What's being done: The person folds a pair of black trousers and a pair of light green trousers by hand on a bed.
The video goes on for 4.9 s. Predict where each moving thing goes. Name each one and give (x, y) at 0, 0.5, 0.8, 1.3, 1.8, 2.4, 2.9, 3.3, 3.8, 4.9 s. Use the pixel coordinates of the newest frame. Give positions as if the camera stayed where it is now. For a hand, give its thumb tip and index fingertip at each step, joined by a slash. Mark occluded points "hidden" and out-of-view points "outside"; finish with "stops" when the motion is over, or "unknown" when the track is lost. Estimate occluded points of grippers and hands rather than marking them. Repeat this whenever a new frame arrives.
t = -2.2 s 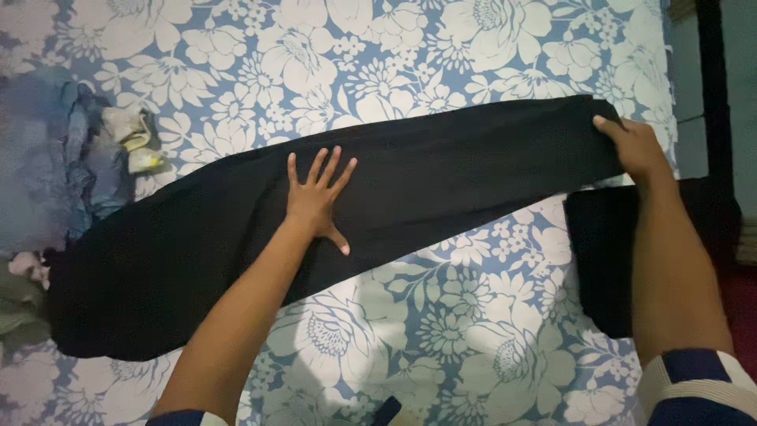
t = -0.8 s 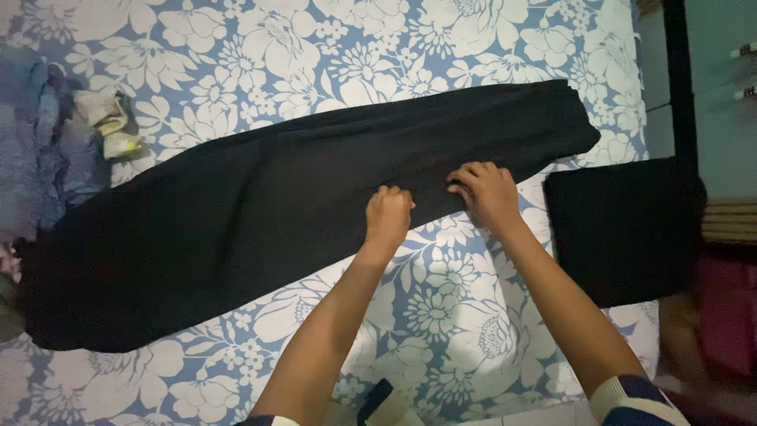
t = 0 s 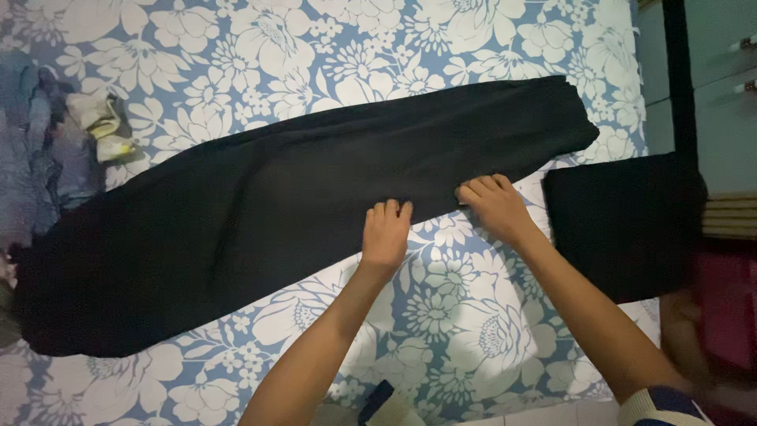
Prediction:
black trousers: (298, 204) (312, 195) (309, 200) stops
left hand: (405, 229)/(405, 209) (416, 237)/(412, 225) (370, 184)/(345, 144) (368, 198)/(329, 129) (292, 217)/(260, 182) (156, 211)/(99, 186) (231, 252)/(188, 192) (202, 194)/(175, 163) (219, 189)/(211, 169) (175, 128)/(175, 115)
right hand: (473, 207)/(461, 194) (466, 195)/(471, 192) (425, 154)/(427, 132) (464, 161)/(501, 110) (374, 173)/(388, 136) (340, 149)/(363, 133) (223, 237)/(218, 182) (262, 175)/(266, 148) (257, 151)/(283, 166) (217, 154)/(227, 149)

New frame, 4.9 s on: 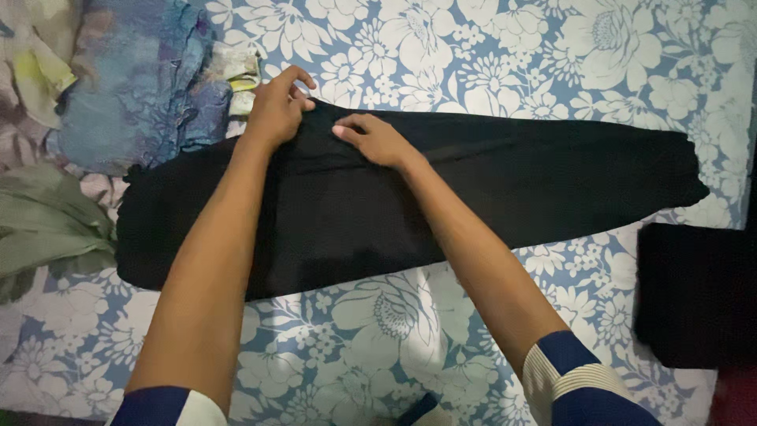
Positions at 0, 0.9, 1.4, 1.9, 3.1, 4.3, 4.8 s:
black trousers: (388, 193) (391, 199) (386, 193) (380, 193) (370, 193) (376, 195) (390, 196)
left hand: (307, 100)/(310, 88) (312, 109)/(313, 99) (323, 97)/(317, 89) (323, 104)/(317, 75) (385, 112)/(380, 112) (456, 146)/(455, 154) (478, 104)/(471, 102)
right hand: (337, 133)/(341, 129) (373, 185)/(385, 170) (377, 229)/(377, 230) (429, 207)/(434, 203) (486, 237)/(489, 230) (535, 172)/(539, 157) (582, 211)/(573, 204)

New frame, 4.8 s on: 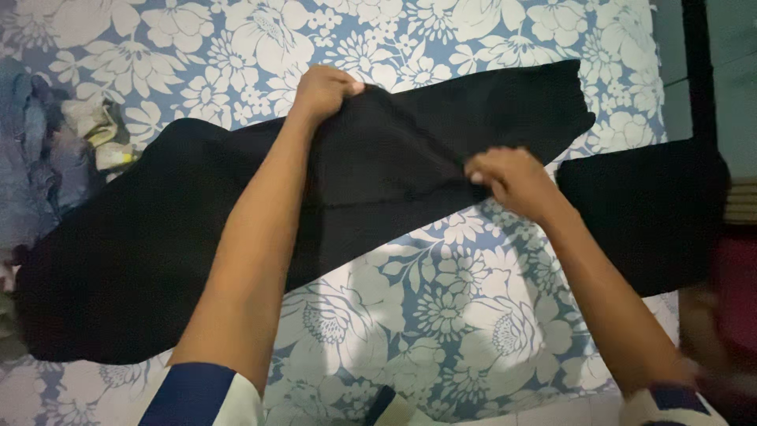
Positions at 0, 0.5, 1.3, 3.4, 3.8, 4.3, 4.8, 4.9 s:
left hand: (365, 91)/(361, 90) (417, 113)/(414, 110) (453, 98)/(433, 122) (317, 149)/(320, 122) (348, 186)/(316, 130) (187, 237)/(144, 208) (258, 302)/(227, 261) (235, 322)/(207, 284)
right hand: (477, 176)/(467, 171) (488, 142)/(502, 149) (519, 116)/(513, 119) (489, 97)/(499, 88) (468, 125)/(480, 94) (490, 114)/(534, 85) (272, 260)/(276, 214) (292, 244)/(301, 197)

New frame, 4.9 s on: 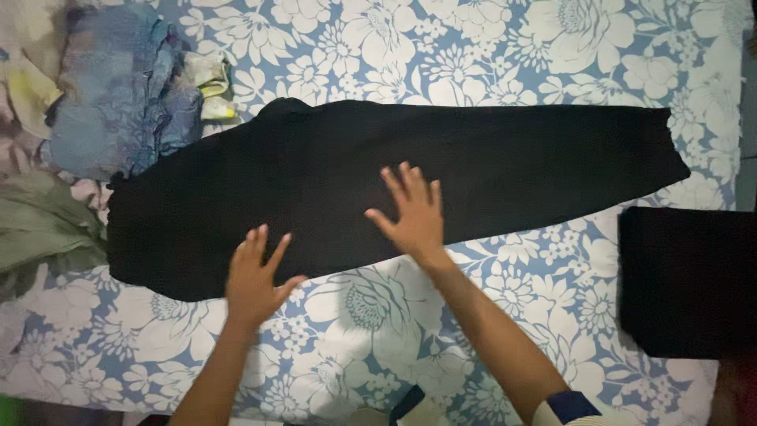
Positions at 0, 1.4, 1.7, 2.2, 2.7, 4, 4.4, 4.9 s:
black trousers: (369, 186) (341, 175) (327, 177) (345, 187) (345, 187) (325, 197) (297, 201) (289, 198)
left hand: (302, 276)/(284, 236) (239, 261)/(237, 253) (228, 264)/(222, 255) (251, 265)/(208, 205) (357, 185)/(311, 128) (332, 131)/(361, 130) (266, 156)/(281, 145) (205, 204)/(191, 200)
right hand: (370, 214)/(387, 170) (241, 140)/(244, 137) (238, 145)/(238, 134) (339, 204)/(355, 167) (438, 161)/(457, 130) (482, 138)/(484, 114) (249, 196)/(276, 129) (221, 242)/(209, 211)

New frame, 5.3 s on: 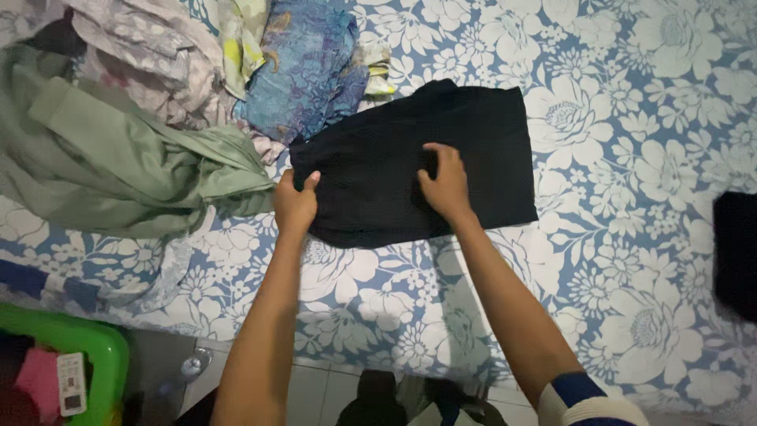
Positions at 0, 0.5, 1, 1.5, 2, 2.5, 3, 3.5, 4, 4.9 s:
black trousers: (416, 168) (412, 165) (418, 165) (420, 171) (502, 176) (519, 178) (558, 180) (597, 181) (602, 179) (574, 199)
left hand: (318, 175)/(301, 173) (299, 177)/(280, 166) (390, 213)/(364, 150) (400, 216)/(363, 144) (462, 196)/(441, 149) (486, 189)/(455, 138) (470, 172)/(446, 171) (610, 141)/(606, 153) (585, 138)/(575, 112) (512, 214)/(494, 203)
right hand: (422, 173)/(428, 146) (466, 167)/(502, 140) (402, 175)/(411, 138) (522, 149)/(542, 161) (609, 174)/(627, 171) (638, 187)/(668, 176) (514, 159)/(499, 148) (654, 166)/(616, 178) (654, 183)/(665, 172) (617, 195)/(638, 186)

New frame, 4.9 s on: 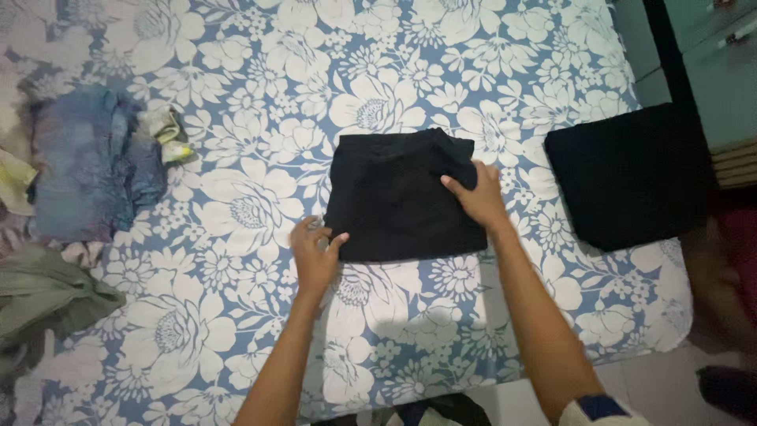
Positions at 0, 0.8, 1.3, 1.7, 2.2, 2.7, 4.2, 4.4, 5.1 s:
black trousers: (405, 198) (405, 195) (402, 185) (402, 194) (395, 193) (561, 191) (604, 179) (604, 179) hidden
left hand: (347, 234)/(328, 228) (358, 173)/(339, 170) (385, 175)/(367, 155) (409, 216)/(403, 174) (361, 169)/(341, 169) (541, 162)/(524, 154) (646, 193)/(666, 163) (556, 203)/(563, 181) (155, 206)/(147, 195)
right hand: (445, 179)/(466, 162) (448, 160)/(465, 154) (445, 159)/(459, 145) (410, 190)/(431, 157) (445, 175)/(455, 180) (644, 157)/(653, 163) (687, 158)/(720, 145) (647, 153)/(708, 126) (236, 175)/(236, 152)

